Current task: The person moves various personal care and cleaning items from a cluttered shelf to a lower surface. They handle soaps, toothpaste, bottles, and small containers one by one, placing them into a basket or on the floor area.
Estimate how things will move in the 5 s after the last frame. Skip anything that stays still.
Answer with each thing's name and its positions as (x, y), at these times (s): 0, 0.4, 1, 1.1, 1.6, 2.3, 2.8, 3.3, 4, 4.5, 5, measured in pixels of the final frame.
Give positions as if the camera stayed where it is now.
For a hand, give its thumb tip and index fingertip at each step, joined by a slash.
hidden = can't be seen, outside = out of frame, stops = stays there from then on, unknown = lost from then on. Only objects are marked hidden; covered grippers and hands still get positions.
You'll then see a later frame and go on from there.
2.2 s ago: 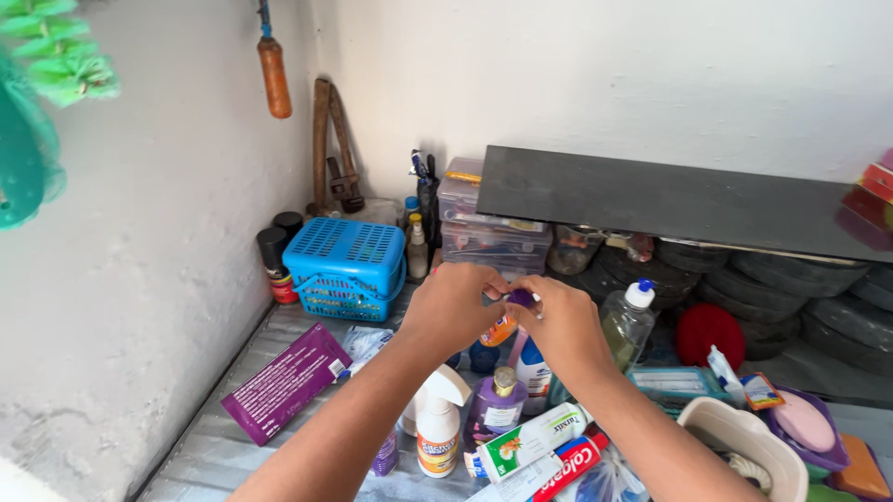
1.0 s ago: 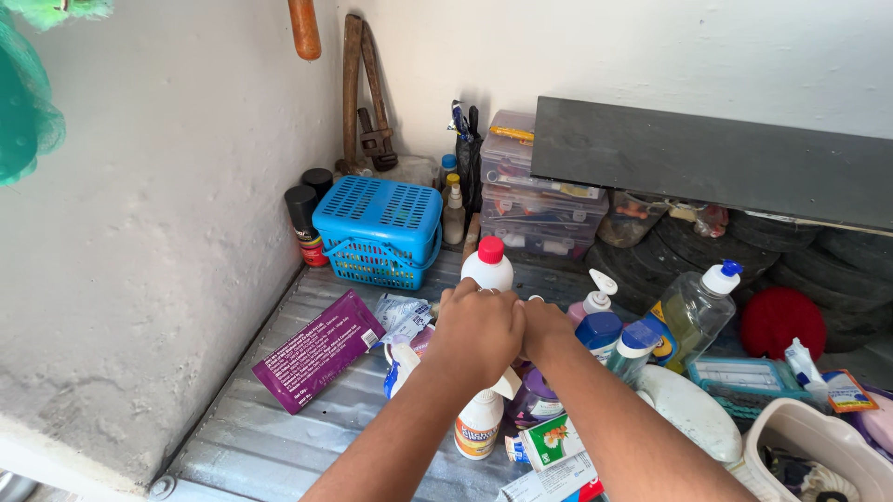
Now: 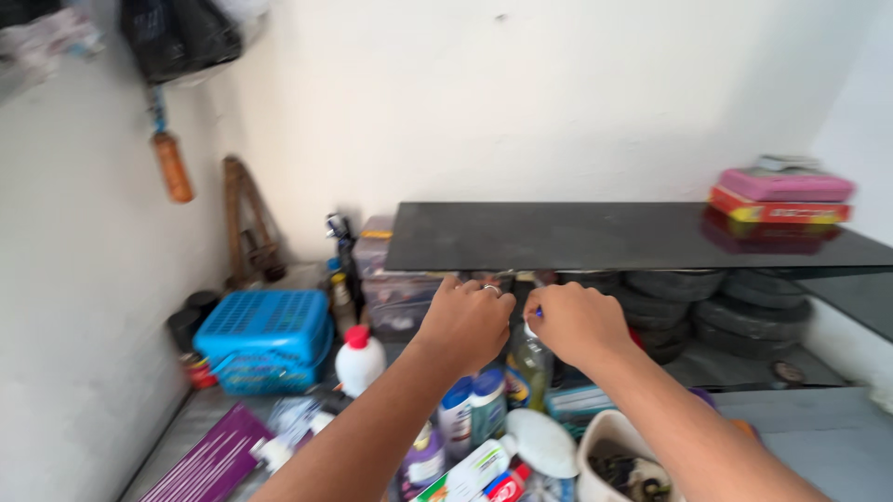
small yellow bottle with purple cap: hidden outside outside outside outside (693, 283) (476, 320) (401, 381) hidden hidden hidden
left hand: (502, 325)/(495, 314) (696, 305)/(698, 283) outside outside outside (686, 283)/(685, 271) (449, 312)/(453, 306) (373, 359)/(369, 367) (379, 368)/(378, 368) (377, 378)/(378, 364) (471, 336)/(474, 329)
right hand: (534, 321)/(532, 319) (744, 310)/(743, 313) outside outside outside (706, 256)/(703, 254) (476, 301)/(477, 293) (401, 366)/(396, 350) (417, 388)/(416, 388) (412, 372)/(408, 370) (494, 342)/(486, 332)

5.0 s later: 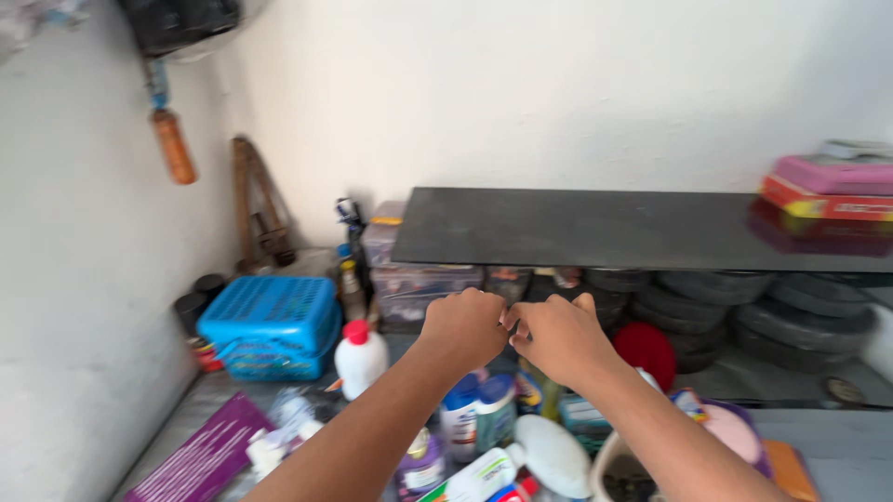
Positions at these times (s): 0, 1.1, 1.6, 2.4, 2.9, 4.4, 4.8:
green and white Himalaya tube: hidden outside outside (745, 294) (520, 307) (421, 401) (416, 406)
left hand: (494, 335)/(497, 327) outside outside (740, 241)/(721, 256) (518, 259)/(513, 272) (359, 392)/(369, 392) (363, 368)/(360, 363)
right hand: (519, 343)/(511, 331) outside outside (755, 253)/(749, 234) (519, 267)/(523, 257) (435, 379)/(433, 383) (422, 381)/(418, 380)

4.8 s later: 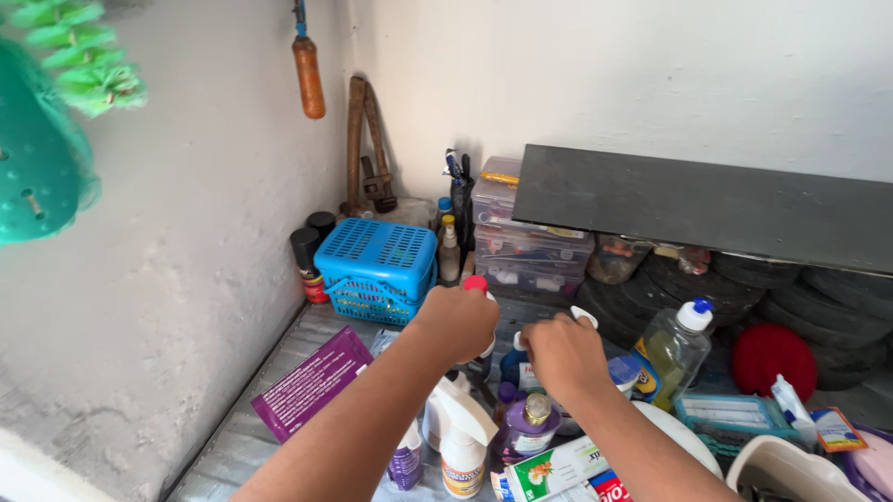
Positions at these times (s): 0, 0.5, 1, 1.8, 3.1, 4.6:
pink Softouch bottle: outside outside outside outside (718, 313) (499, 305)
left hand: (482, 330)/(477, 325) (643, 315)/(647, 312) outside outside (825, 345)/(772, 276) (449, 361)/(458, 338)
right hand: (540, 353)/(534, 352) (698, 323)/(697, 315) outside outside (823, 232)/(854, 244) (498, 251)/(516, 256)

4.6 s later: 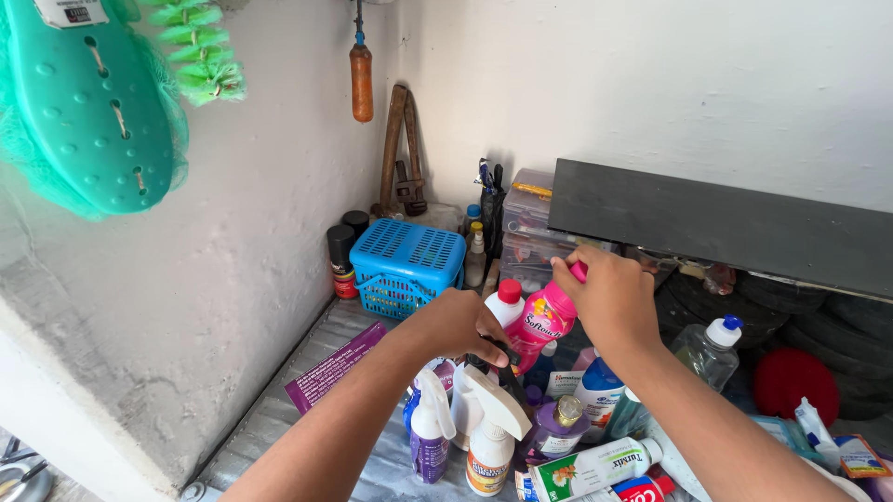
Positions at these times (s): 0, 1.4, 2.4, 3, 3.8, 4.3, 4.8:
pink Softouch bottle: (546, 318) (519, 369) (532, 386) stops
left hand: (498, 369)/(505, 347) (481, 360)/(499, 335) (463, 351)/(484, 311) (797, 332)/(797, 322) outside unknown
right hand: (554, 264)/(571, 270) (519, 356)/(528, 338) (539, 348)/(547, 325) (814, 334)/(804, 322) outside unknown

